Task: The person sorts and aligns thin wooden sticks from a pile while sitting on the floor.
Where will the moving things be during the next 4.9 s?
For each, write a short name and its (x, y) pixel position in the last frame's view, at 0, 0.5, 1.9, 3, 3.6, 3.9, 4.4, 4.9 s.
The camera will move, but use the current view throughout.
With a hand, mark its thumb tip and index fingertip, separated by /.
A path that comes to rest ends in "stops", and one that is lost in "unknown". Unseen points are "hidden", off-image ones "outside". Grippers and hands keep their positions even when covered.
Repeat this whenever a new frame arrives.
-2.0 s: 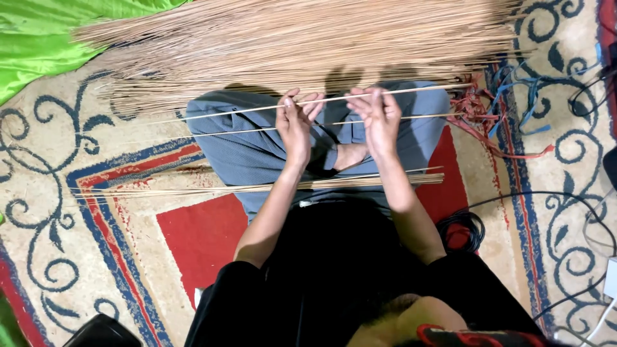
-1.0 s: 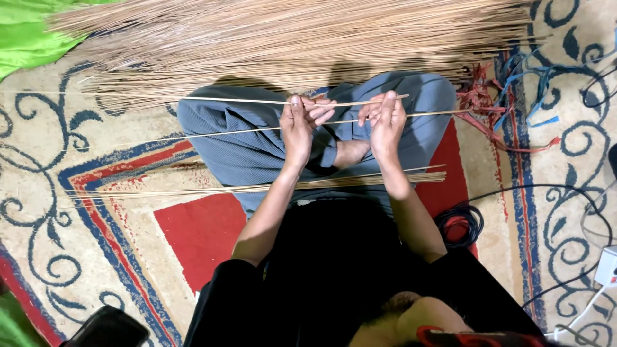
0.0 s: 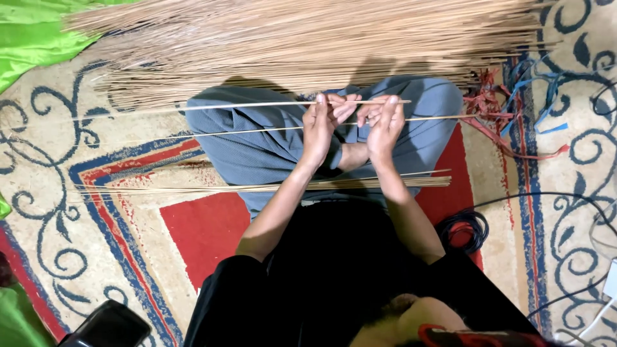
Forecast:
thin wooden stick: (212, 107) (254, 95) (312, 103) (343, 104) (370, 107) (381, 104) (405, 112) (406, 100)
left hand: (315, 93)/(340, 97) (293, 94)/(314, 96) (272, 98)/(290, 99) (290, 99)/(313, 102) (279, 105)/(304, 105) (270, 104)/(294, 107) (293, 104)/(314, 106) (242, 103)/(266, 105)
right hand: (399, 96)/(376, 96) (400, 99)/(376, 96) (400, 92)/(373, 100) (390, 91)/(365, 98) (383, 100)/(356, 104) (383, 96)/(358, 106) (373, 101)/(348, 105) (390, 93)/(365, 102)

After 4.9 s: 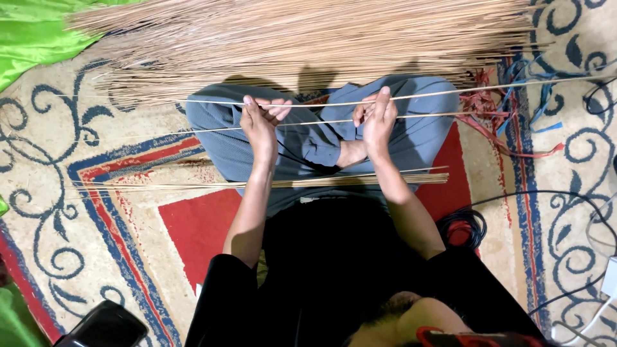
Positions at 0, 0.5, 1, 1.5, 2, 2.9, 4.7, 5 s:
thin wooden stick: (405, 97) (337, 98) (332, 99) (291, 105) (295, 111) (286, 132) stops
left hand: (245, 99)/(268, 103) (200, 103)/(223, 100) (234, 104)/(242, 99) (246, 108)/(244, 94) (249, 109)/(249, 99) (292, 127)/(292, 126) (272, 39)/(292, 21) (292, 20)/(293, 5)
right hand: (389, 90)/(364, 99) (427, 83)/(414, 84) (434, 88)/(424, 90) (435, 88)/(431, 86) (430, 98)/(428, 92) (395, 121)/(389, 122) unknown

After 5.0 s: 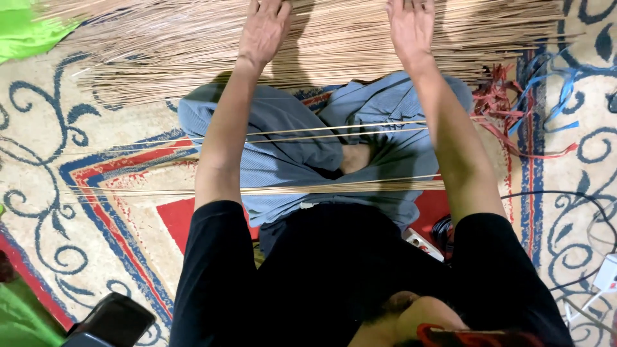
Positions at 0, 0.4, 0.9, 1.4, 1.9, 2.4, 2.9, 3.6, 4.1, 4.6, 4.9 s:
thin wooden stick: hidden (386, 36) (284, 97) (263, 126) (255, 129) (228, 123) (222, 135) (207, 129) (219, 123) (263, 128) (292, 126)
left hand: (289, 14)/outside (288, 43)/(272, 41) (220, 99)/(216, 85) (287, 122)/(294, 111) (252, 124)/(267, 117) (283, 123)/(305, 127) (274, 125)/(296, 126) (303, 126)/(324, 130) (315, 123)/(337, 123) (249, 128)/(271, 124) (272, 124)/(294, 124)
right hand: (388, 0)/outside (392, 36)/(403, 50) (446, 92)/(454, 91) (380, 121)/(376, 118) (445, 122)/(420, 117) (415, 129)/(392, 127) (407, 124)/(385, 122) (407, 126)/(383, 125) (383, 128)/(370, 125) (435, 118)/(412, 112) (394, 125)/(371, 122)

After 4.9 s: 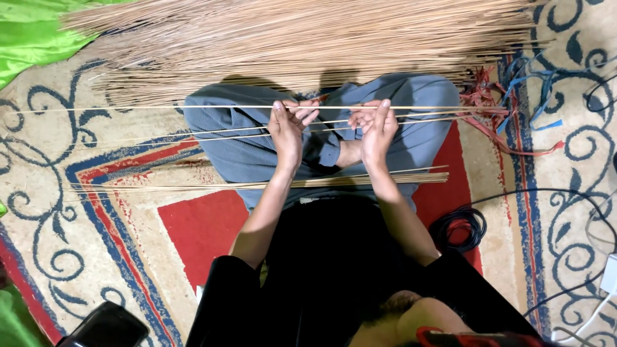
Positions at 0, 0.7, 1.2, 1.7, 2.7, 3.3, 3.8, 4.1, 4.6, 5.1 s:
thin wooden stick: (294, 107) (313, 107) (342, 104) (370, 102) (376, 104) (381, 99) (385, 100) (382, 102) (378, 101) (375, 103)
left hand: (275, 105)/(295, 105) (283, 106)/(304, 106) (255, 111)/(276, 106) (254, 106)/(276, 108) (238, 106)/(263, 109) (227, 103)/(255, 104) (210, 104)/(237, 108) (205, 105)/(232, 109) (264, 103)/(291, 107) (261, 103)/(286, 108)
right hand: (389, 103)/(367, 103) (393, 97)/(371, 99) (399, 97)/(378, 98) (406, 92)/(383, 97) (408, 94)/(387, 99) (420, 91)/(398, 94) (428, 90)/(406, 95) (423, 94)/(402, 97) (398, 96)/(377, 100) (391, 96)/(374, 102)

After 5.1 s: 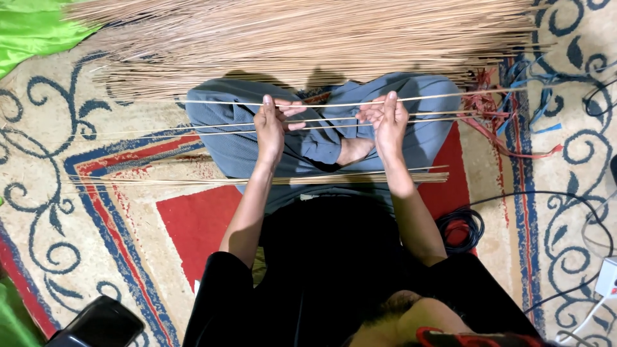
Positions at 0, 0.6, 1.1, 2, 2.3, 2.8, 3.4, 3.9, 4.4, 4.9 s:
thin wooden stick: (378, 102) (284, 124) (282, 138) (277, 136) stops
thin wooden stick: hidden hidden hidden hidden hidden hidden hidden (370, 98) (311, 117) (282, 134)
left hand: (265, 98)/(290, 104) (223, 122)/(224, 120) (239, 129)/(242, 135) (277, 49)/(275, 56) unknown
right hand: (395, 95)/(377, 100) (453, 110)/(445, 112) (422, 119)/(423, 120) (398, 49)/(397, 54) unknown

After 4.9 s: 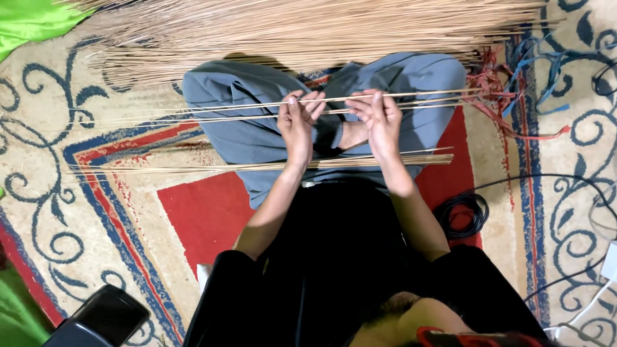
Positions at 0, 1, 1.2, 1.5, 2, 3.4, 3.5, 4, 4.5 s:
thin wooden stick: (284, 103) (234, 89) (240, 92) (277, 91) (315, 93) (348, 93) (345, 86) (375, 87) (376, 85)
left hand: (290, 99)/(300, 91) (301, 87)/(319, 91) (309, 90)/(329, 91) (266, 90)/(286, 87) (280, 85)/(300, 89) (278, 82)/(299, 88) (276, 83)/(298, 86) (264, 88)/(288, 90) (273, 85)/(296, 90)
right hand: (379, 93)/(366, 91) (397, 84)/(378, 87) (370, 90)/(358, 93) (417, 76)/(399, 79) (395, 82)/(373, 88) (400, 75)/(380, 87) (399, 78)/(380, 83) (386, 82)/(367, 87) (392, 77)/(373, 84)

